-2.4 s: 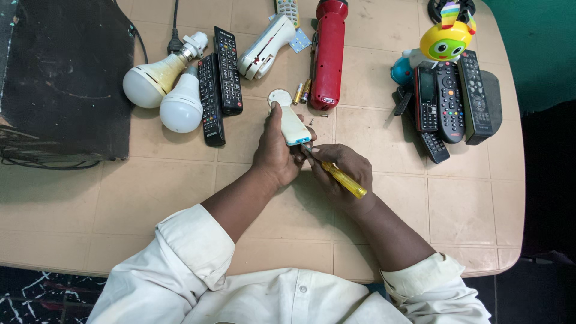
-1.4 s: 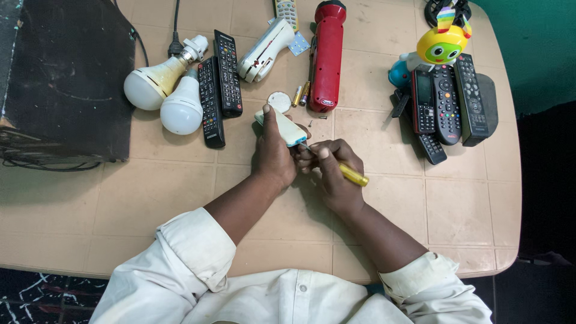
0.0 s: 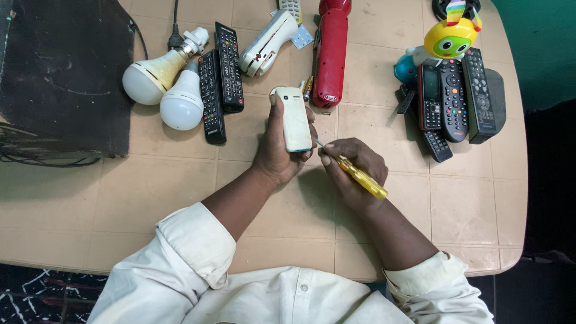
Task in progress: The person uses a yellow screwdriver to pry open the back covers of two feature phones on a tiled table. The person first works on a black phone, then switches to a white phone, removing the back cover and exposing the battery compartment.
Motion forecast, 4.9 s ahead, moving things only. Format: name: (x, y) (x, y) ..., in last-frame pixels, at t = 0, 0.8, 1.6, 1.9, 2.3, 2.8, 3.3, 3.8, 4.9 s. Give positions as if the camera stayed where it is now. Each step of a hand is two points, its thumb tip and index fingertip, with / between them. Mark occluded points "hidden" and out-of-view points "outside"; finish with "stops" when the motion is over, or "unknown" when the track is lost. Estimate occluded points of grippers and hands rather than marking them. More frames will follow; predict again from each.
white feature phone: (294, 120) (293, 106) (304, 117) (302, 114) (301, 113) (319, 120) (332, 123) (325, 136) (316, 129)
yellow screwdriver: (356, 173) (347, 120) (358, 138) (338, 126) (332, 119) (356, 96) (346, 101) (341, 100) (340, 104)
left hand: (271, 96)/(307, 115) (294, 99)/(299, 97) (287, 95)/(310, 120) (288, 93)/(311, 116) (284, 92)/(311, 114) (333, 136)/(337, 106) (337, 152)/(328, 97) (321, 132)/(327, 108) (308, 131)/(316, 110)
right hand: (326, 156)/(331, 150) (341, 132)/(341, 127) (344, 138)/(343, 120) (338, 135)/(339, 123) (332, 134)/(334, 119) (349, 128)/(349, 105) (338, 135)/(338, 108) (324, 139)/(328, 115) (315, 145)/(326, 118)

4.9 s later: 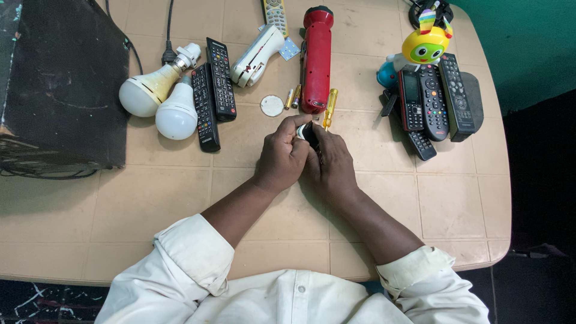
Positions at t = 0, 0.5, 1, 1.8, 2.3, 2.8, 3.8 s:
white feature phone: (307, 137) (312, 136) (308, 137) (317, 151) (308, 165) (302, 173) (315, 168)
yellow screwdriver: (328, 112) (328, 107) (328, 113) (315, 111) (298, 109) (299, 107) (302, 103)
left hand: (300, 139)/(307, 119) (309, 139)/(311, 118) (303, 138)/(307, 125) (312, 147)/(309, 130) (311, 134)/(305, 136) (309, 127)/(292, 141) (318, 123)/(315, 129)
right hand: (307, 152)/(316, 126) (311, 144)/(317, 117) (307, 150)/(317, 123) (321, 142)/(310, 125) (309, 150)/(298, 146) (304, 154)/(291, 147) (318, 140)/(302, 133)

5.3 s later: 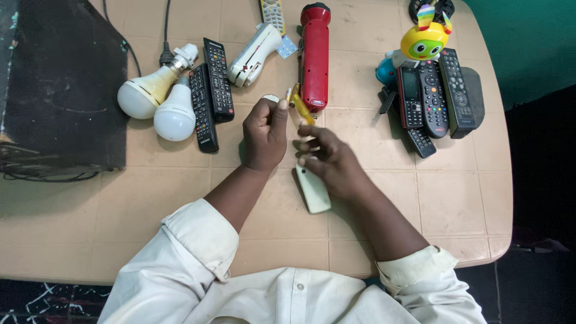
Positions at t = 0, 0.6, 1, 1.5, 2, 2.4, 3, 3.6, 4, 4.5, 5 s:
white feature phone: (312, 188) (304, 145) (306, 129) (311, 126) (307, 125) (312, 129) (311, 129) (316, 135) (315, 134) (315, 138) (317, 143)
yellow screwdriver: (306, 114) (344, 93) (327, 113) (328, 113) (350, 132) (343, 123) (376, 144) (365, 161) (363, 164) (369, 147) (366, 145)
left hand: (284, 105)/(281, 116) (311, 135)/(296, 100) (302, 127)/(298, 95) (301, 123)/(302, 95) (308, 129)/(301, 94) (318, 146)/(316, 105) (312, 143)/(313, 106) (313, 149)/(318, 115) (312, 148)/(317, 116) (310, 150)/(318, 120) (309, 154)/(318, 125)
right hand: (301, 161)/(302, 129) (335, 130)/(340, 103) (306, 156)/(312, 120) (316, 148)/(312, 118) (360, 124)/(352, 122) (335, 131)/(338, 114) (354, 139)/(354, 118) (344, 150)/(341, 136) (341, 154)/(339, 141) (346, 145)/(340, 138) (342, 143)/(340, 140)

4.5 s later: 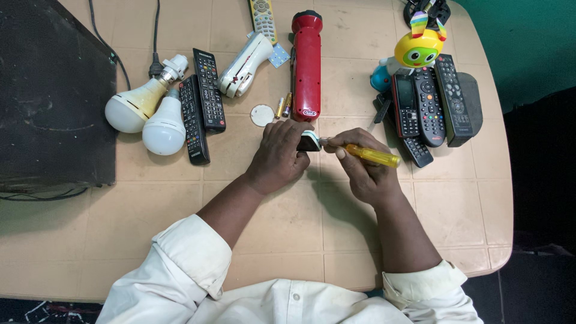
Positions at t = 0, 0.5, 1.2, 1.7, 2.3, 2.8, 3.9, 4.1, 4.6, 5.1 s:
white feature phone: (308, 142) (310, 146) (310, 144) (311, 147) (308, 150) (305, 152) stops
yellow screwdriver: (362, 152) (359, 149) (363, 142) (368, 150) (363, 145) (360, 144) (363, 139) (364, 130) (374, 134) (368, 136)
left hand: (303, 154)/(310, 124) (302, 157)/(311, 128) (301, 155)/(309, 126) (303, 158)/(312, 127) (307, 162)/(312, 135) (307, 164)/(313, 139) (302, 166)/(322, 134) stops
right hand: (339, 150)/(332, 143) (334, 148)/(332, 145) (333, 145)/(330, 143) (341, 142)/(331, 145) (329, 150)/(327, 149) (329, 149)/(326, 150) (328, 145)/(325, 143) (328, 141)/(347, 114) (348, 136)/(414, 101) (340, 138)/(384, 109)

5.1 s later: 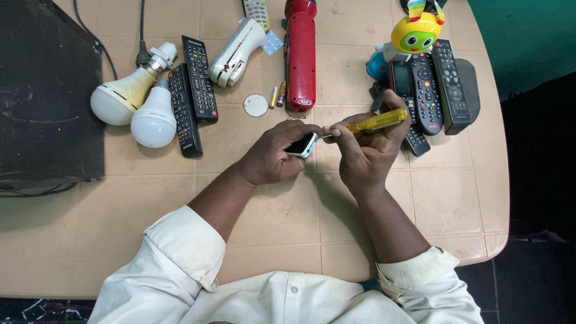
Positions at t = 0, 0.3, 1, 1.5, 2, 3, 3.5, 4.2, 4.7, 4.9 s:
white feature phone: (301, 145) (300, 144) (301, 144) (300, 147) (301, 152) (300, 149) (299, 149) (302, 154) (301, 153) (303, 159)
yellow screwdriver: (364, 125) (362, 120) (364, 127) (353, 126) (357, 126) (357, 139) (356, 143) (351, 132) (349, 141) (343, 143)
left hand: (300, 161)/(319, 129) (298, 158)/(317, 131) (301, 157)/(317, 131) (308, 154)/(315, 133) (309, 161)/(312, 145) (309, 155)/(311, 141) (309, 156)/(310, 142) (307, 161)/(311, 145) (307, 160)/(310, 147) (306, 167)/(309, 151)
right hand: (337, 128)/(382, 98) (337, 124)/(363, 110) (341, 126)/(368, 115) (321, 129)/(346, 119) (331, 130)/(347, 114) (352, 135)/(386, 120) (346, 140)/(379, 127) (335, 133)/(363, 115) (328, 140)/(359, 125) (323, 147)/(346, 129)

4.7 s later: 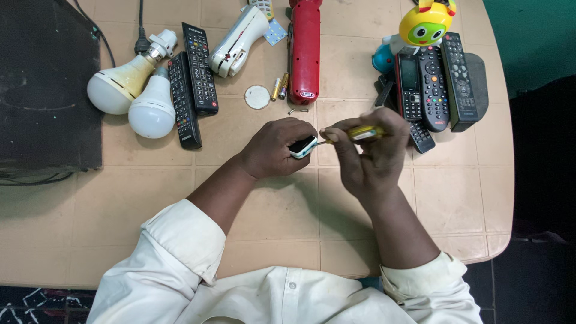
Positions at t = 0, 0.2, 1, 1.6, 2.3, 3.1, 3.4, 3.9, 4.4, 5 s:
white feature phone: (302, 147) (304, 152) (294, 137) (292, 137) (287, 133) (281, 129) (289, 136) (273, 118) (284, 129) (286, 134)
yellow screwdriver: (353, 135) (346, 136) (352, 138) (345, 126) (343, 125) (338, 124) (343, 127) (322, 130) (337, 128) (339, 132)
left hand: (308, 154)/(312, 140) (307, 161)/(311, 145) (303, 142)/(304, 133) (301, 141)/(303, 132) (298, 135)/(294, 122) (294, 131)/(293, 113) (300, 140)/(293, 128) (292, 118)/(283, 109) (302, 132)/(296, 110) (308, 139)/(291, 124)
right hand: (331, 133)/(364, 118) (325, 140)/(349, 122) (338, 131)/(373, 130) (329, 125)/(362, 111) (332, 124)/(363, 117) (333, 123)/(362, 117) (331, 126)/(362, 113) (317, 134)/(340, 134) (333, 128)/(351, 127) (330, 129)/(346, 129)

